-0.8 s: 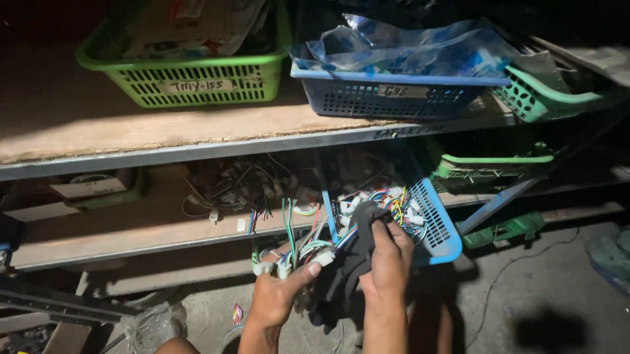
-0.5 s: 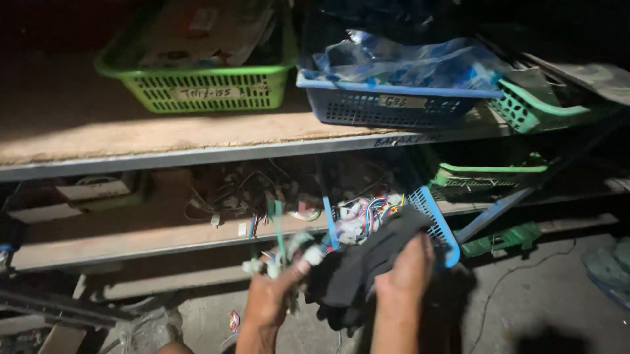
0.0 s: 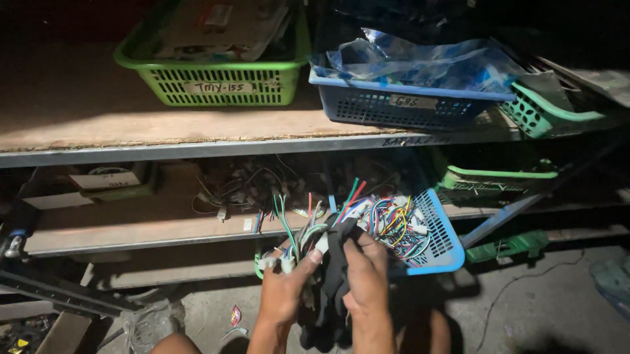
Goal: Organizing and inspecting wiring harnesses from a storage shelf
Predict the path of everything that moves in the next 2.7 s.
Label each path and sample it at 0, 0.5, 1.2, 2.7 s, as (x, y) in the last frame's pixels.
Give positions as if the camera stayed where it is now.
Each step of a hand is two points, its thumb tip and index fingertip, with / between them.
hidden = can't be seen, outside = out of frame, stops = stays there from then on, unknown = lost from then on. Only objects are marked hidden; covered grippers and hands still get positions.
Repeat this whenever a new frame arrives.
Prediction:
bunch of colored wire harnesses with white connectors: (298, 246) (308, 256) (300, 236) (311, 242)
black cloth: (332, 280) (357, 273) (353, 271) (338, 292)
left hand: (316, 257)/(315, 240) (322, 274)/(321, 259) (312, 245)/(312, 237) (320, 256)/(323, 244)
right hand: (344, 243)/(334, 230) (387, 237)/(381, 235) (370, 235)/(360, 223) (343, 251)/(329, 249)

